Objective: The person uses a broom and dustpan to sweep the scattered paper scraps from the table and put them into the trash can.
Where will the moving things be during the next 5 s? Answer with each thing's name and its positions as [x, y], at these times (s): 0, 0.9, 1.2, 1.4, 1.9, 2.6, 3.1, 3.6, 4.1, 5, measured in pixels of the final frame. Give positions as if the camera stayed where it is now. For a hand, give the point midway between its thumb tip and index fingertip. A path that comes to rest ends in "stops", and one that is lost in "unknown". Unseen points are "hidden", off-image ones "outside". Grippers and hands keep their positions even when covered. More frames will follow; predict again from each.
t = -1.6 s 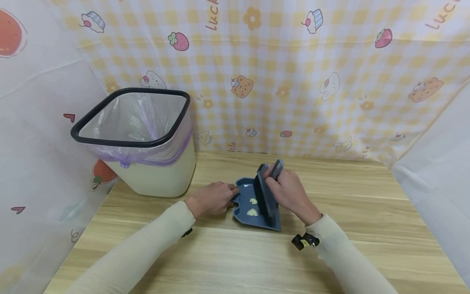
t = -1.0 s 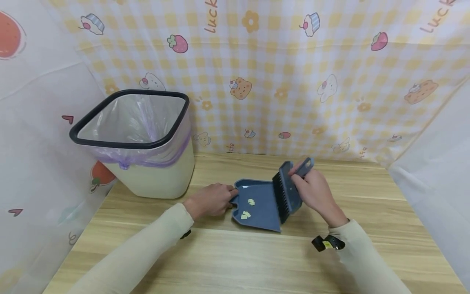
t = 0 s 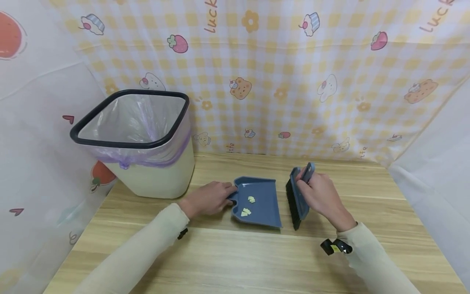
blue plastic dustpan: [258, 203] [263, 189] [263, 182] [264, 175] [262, 157] [229, 132] [190, 115] [146, 108] [118, 106] [124, 99]
pale yellow paper scraps: [248, 207] [253, 194] [254, 187] [254, 181] [251, 164] [218, 140] [184, 123] [144, 112] [114, 119] hidden
left hand: [232, 197] [234, 185] [233, 179] [232, 173] [224, 157] [193, 131] [153, 116] [104, 114] [72, 113] [74, 93]

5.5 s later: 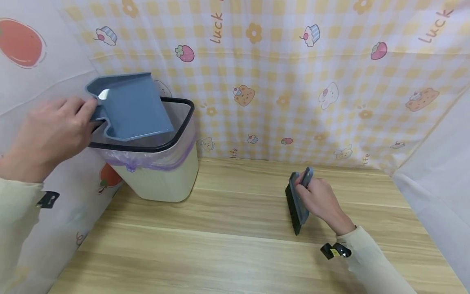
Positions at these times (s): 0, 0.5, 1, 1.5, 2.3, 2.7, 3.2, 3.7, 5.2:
blue plastic dustpan: [133, 107] [138, 109] [175, 124] [214, 142] [255, 187] [259, 200] [263, 209] stops
blue hand broom with black bristles: [297, 201] [297, 201] [297, 201] [297, 201] [298, 201] [298, 202] [298, 201] [298, 201] [270, 209]
left hand: [86, 111] [92, 120] [133, 130] [174, 144] [222, 181] [230, 195] [237, 205] stops
right hand: [296, 186] [295, 185] [296, 186] [296, 186] [296, 185] [296, 186] [297, 185] [296, 185] [267, 223]

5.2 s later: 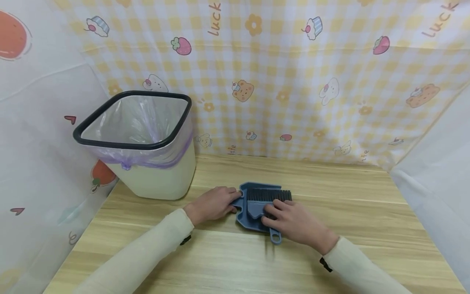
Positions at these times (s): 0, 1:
right hand: [267, 221] [264, 234]

